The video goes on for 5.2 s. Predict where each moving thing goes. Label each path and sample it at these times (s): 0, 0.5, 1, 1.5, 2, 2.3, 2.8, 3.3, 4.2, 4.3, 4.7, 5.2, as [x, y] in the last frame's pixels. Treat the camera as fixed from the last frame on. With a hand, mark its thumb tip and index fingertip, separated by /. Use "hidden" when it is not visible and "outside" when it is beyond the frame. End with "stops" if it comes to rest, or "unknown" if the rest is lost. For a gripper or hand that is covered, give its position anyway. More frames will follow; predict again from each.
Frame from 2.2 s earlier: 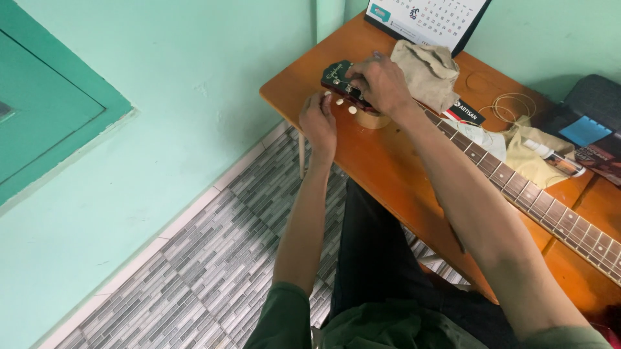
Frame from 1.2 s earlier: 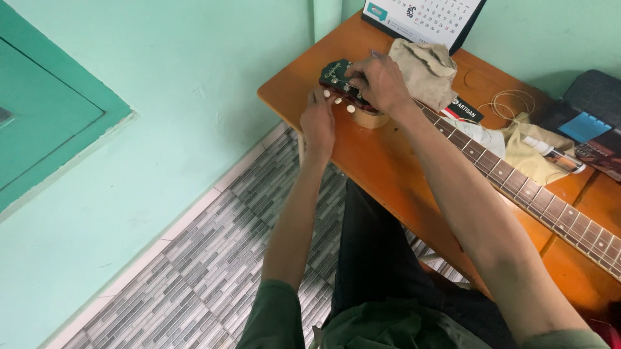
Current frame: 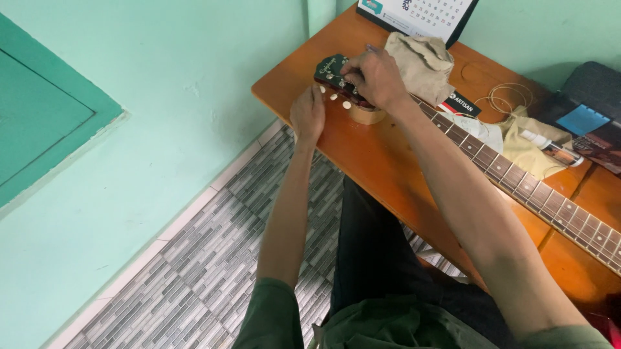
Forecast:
left hand: [315, 86]/[319, 104] [318, 85]/[317, 104] [322, 89]/[321, 98] [321, 95]/[320, 88] [321, 87]/[315, 90] [321, 89]/[321, 87] [318, 88]/[323, 102] [324, 90]/[322, 90] [317, 87]/[319, 103] [325, 88]/[316, 86] [322, 88]/[322, 100] [319, 90]/[320, 91]

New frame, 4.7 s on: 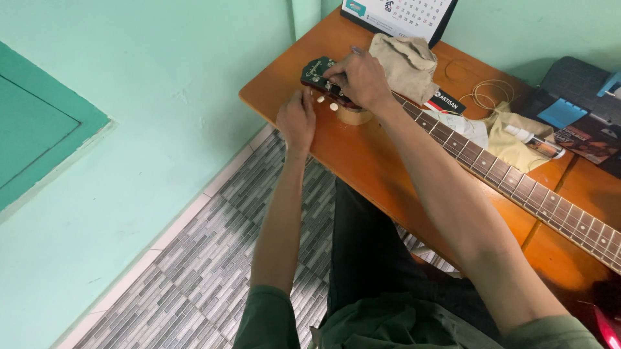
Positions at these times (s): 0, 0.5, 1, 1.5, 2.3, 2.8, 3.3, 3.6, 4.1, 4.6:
left hand: [308, 90]/[309, 103] [306, 93]/[307, 94] [310, 92]/[305, 87] [304, 90]/[305, 99] [306, 91]/[308, 106] [308, 92]/[308, 94] [313, 90]/[306, 93] [309, 92]/[305, 98] [310, 94]/[306, 87] [306, 89]/[308, 103]
right hand: [333, 77]/[325, 75] [334, 76]/[325, 78] [339, 76]/[322, 76] [338, 82]/[320, 75] [340, 83]/[320, 74] [337, 82]/[320, 74] [337, 82]/[320, 76] [345, 81]/[324, 80] stops

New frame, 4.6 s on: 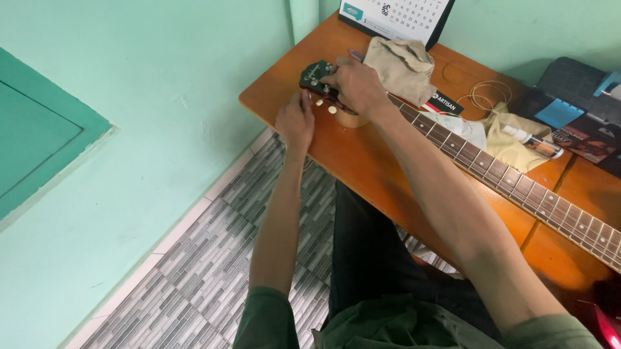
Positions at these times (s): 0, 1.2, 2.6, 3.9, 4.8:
left hand: [305, 93]/[307, 107] [307, 97]/[307, 101] [309, 96]/[303, 95] stops

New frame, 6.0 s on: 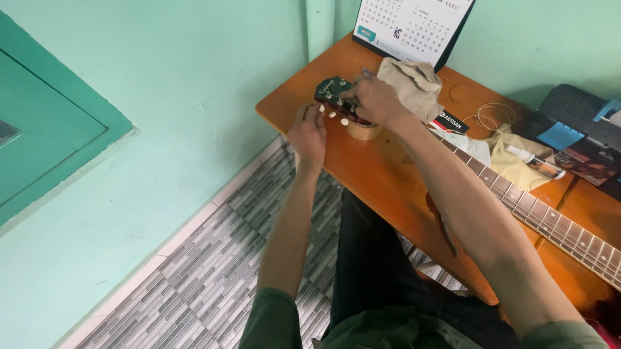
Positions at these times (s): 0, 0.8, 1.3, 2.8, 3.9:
right hand: [360, 106]/[342, 97] [355, 106]/[347, 102] [356, 103]/[348, 101] [360, 104]/[345, 99] [377, 111]/[365, 93]

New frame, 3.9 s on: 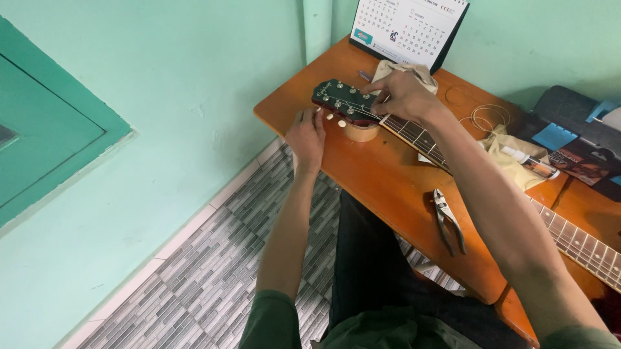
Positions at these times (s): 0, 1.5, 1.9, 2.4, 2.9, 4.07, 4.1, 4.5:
right hand: [374, 113]/[362, 95] [355, 130]/[341, 100] [355, 131]/[341, 101] [355, 130]/[341, 100] [355, 130]/[341, 99] [370, 120]/[360, 102] [372, 123]/[361, 103] [407, 122]/[390, 107]

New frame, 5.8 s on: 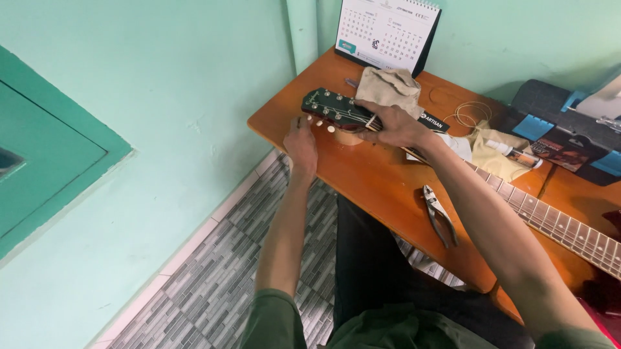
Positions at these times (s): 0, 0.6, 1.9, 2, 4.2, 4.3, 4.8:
thin metal guitar string: hidden hidden outside outside hidden hidden [466, 160]
left hand: [309, 121]/[307, 123] [304, 115]/[307, 127] [305, 128]/[304, 137] [304, 127]/[304, 137] outside/[615, 190] [587, 155]/[579, 158] [425, 107]/[437, 103]
right hand: [358, 141]/[354, 105] [362, 135]/[358, 103] outside outside unknown

